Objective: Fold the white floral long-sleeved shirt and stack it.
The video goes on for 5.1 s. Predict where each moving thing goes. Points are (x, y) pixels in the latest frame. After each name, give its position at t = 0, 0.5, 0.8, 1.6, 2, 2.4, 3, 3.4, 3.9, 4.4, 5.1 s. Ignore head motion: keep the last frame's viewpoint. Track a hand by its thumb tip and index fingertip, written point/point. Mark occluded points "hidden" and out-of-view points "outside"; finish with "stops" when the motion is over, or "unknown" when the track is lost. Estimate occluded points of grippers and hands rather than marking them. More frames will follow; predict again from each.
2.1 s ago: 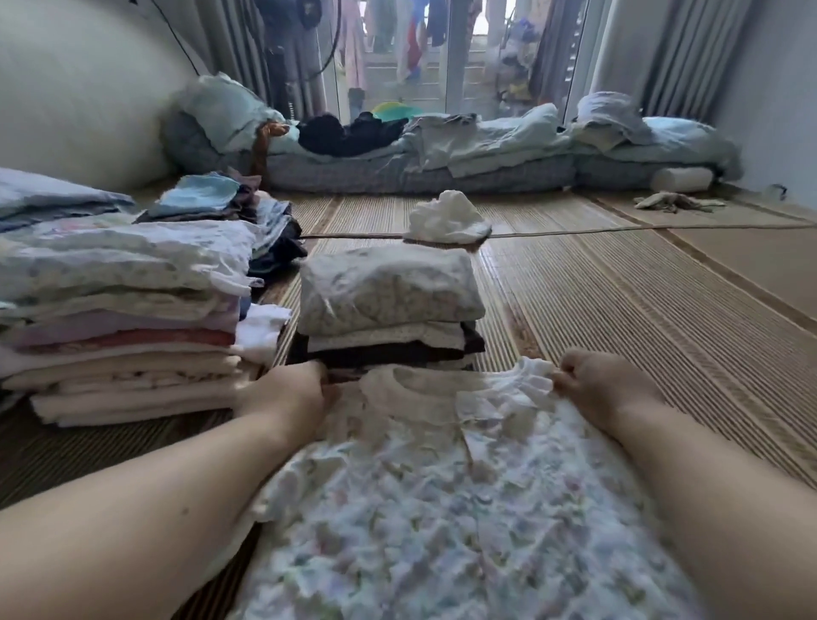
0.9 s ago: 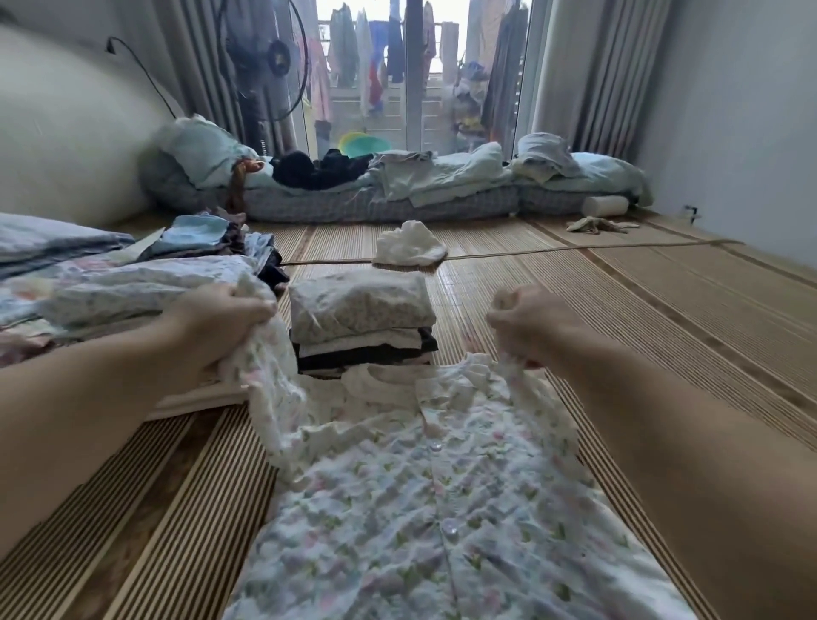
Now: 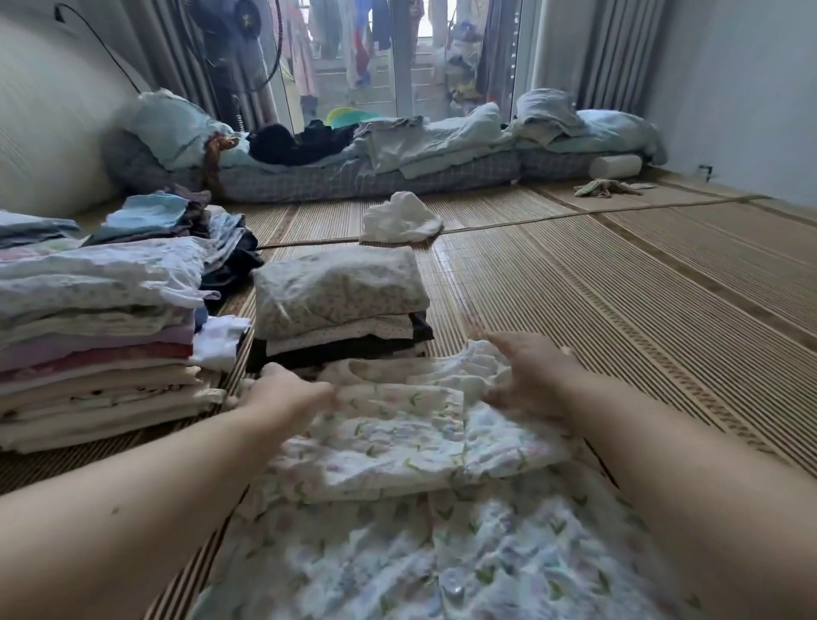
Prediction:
white floral long-sleeved shirt: (434, 492) (432, 497) outside outside (421, 577) (431, 619) outside (401, 582) (392, 610) (391, 619) (347, 463)
left hand: (334, 397)/(280, 388) (316, 384)/(320, 380) (231, 515)/(215, 503) outside outside outside outside (261, 449)/(287, 464) outside/(355, 526) outside/(282, 492) (251, 535)/(268, 371)
right hand: (475, 395)/(480, 327) (502, 363)/(505, 358) (610, 435)/(635, 431) outside/(459, 509) (436, 493)/(407, 437) outside outside (453, 470)/(479, 439) outside/(413, 510) outside (440, 427)/(396, 356)

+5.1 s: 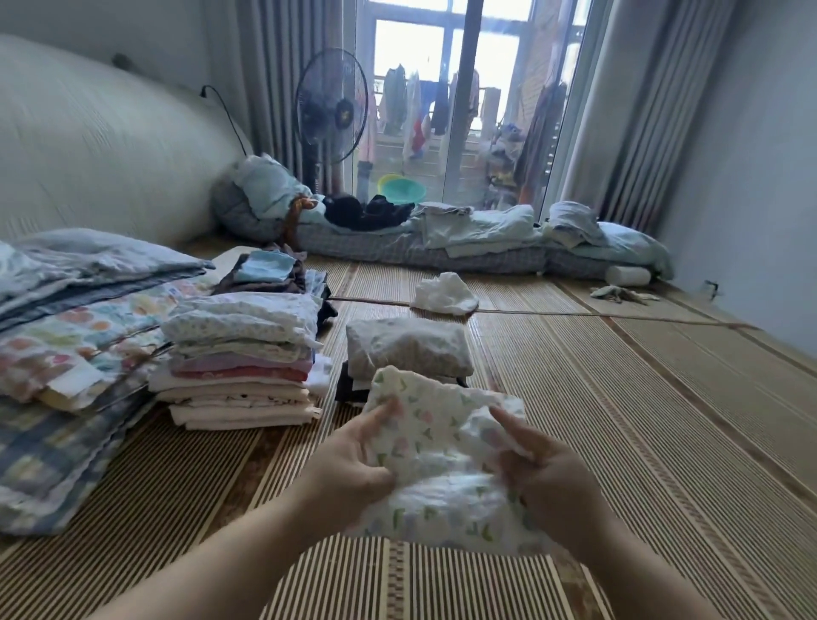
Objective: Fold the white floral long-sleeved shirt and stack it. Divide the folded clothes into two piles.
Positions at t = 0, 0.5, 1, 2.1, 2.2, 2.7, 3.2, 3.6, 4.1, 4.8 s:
white floral long-sleeved shirt: (440, 463) (417, 320) (411, 336) (412, 336) (412, 336) (412, 336) (412, 336) (412, 336) (411, 362) (406, 364)
stack of grey, black and white folded clothes: (406, 352) (406, 352) (406, 352) (406, 352) (406, 352) (406, 352) (406, 352) (406, 352) (420, 406) (416, 400)
left hand: (399, 486)/(400, 403) (390, 329)/(384, 287) (410, 334)/(389, 312) (438, 527)/(424, 443) (431, 499)/(419, 434) (468, 412)/(460, 363) (526, 237)/(499, 204) (437, 292)/(424, 273) (397, 331)/(350, 343) (396, 332)/(386, 375)
right hand: (495, 451)/(481, 408) (463, 320)/(445, 285) (416, 326)/(434, 308) (431, 527)/(446, 444) (424, 498)/(437, 433) (463, 414)/(464, 370) (558, 233)/(525, 199) (460, 288)/(457, 272) (432, 343)/(443, 370) (429, 340)/(425, 365)

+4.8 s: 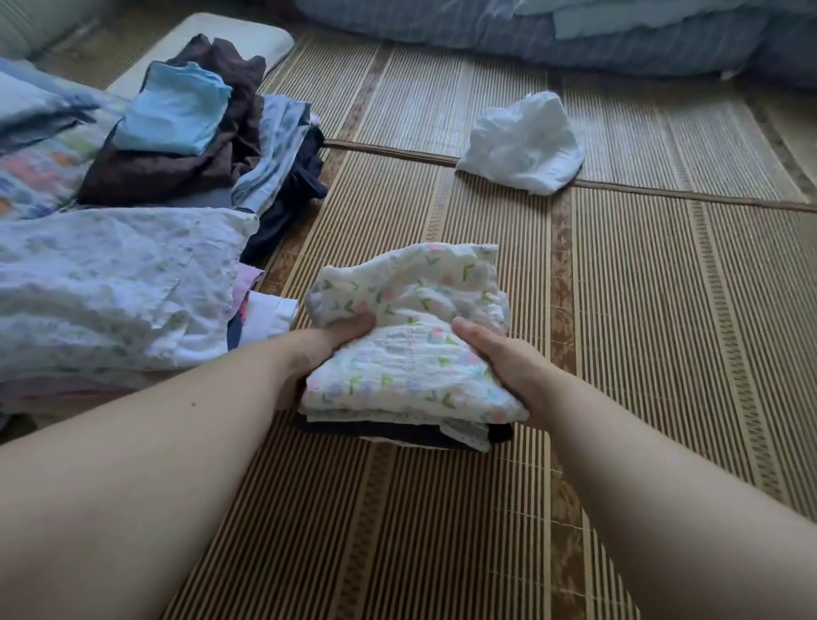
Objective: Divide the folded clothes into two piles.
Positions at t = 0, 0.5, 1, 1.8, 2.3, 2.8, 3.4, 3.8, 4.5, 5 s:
white floral long-sleeved shirt: (411, 335) (483, 373) outside outside outside stops
stack of grey, black and white folded clothes: (408, 428) (459, 484) outside outside outside stops
stack of white and pink folded clothes: (121, 307) (121, 307) (121, 307) (121, 307) (121, 307) (121, 307) (121, 307) (146, 329) (130, 332) (148, 336)
left hand: (382, 317)/(375, 355) (415, 334)/(450, 363) outside outside outside outside (80, 284)/(14, 218) (84, 277)/(47, 262) (16, 331)/(112, 321) (33, 334)/(135, 336)
right hand: (448, 327)/(442, 346) (541, 372)/(521, 368) outside outside outside outside (128, 280)/(180, 234) (130, 295)/(257, 304) (172, 325)/(230, 291) (194, 319)/(250, 294)

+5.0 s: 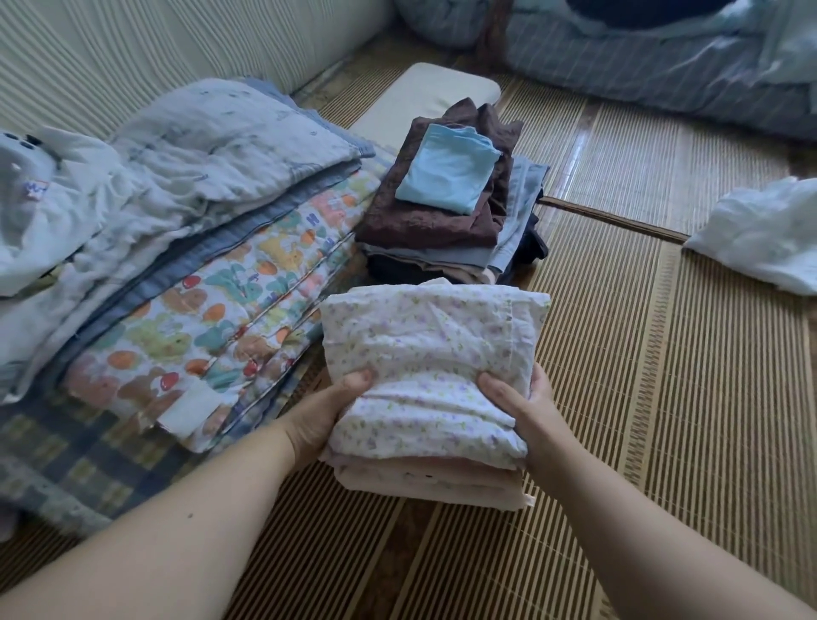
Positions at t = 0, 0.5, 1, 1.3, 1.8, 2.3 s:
stack of white and pink folded clothes: (431, 386) (499, 415) outside outside outside hidden
left hand: (382, 380)/(398, 374) (460, 427)/(437, 374) outside/(765, 491) outside outside outside
right hand: (477, 380)/(499, 354) (561, 414)/(570, 369) outside unknown

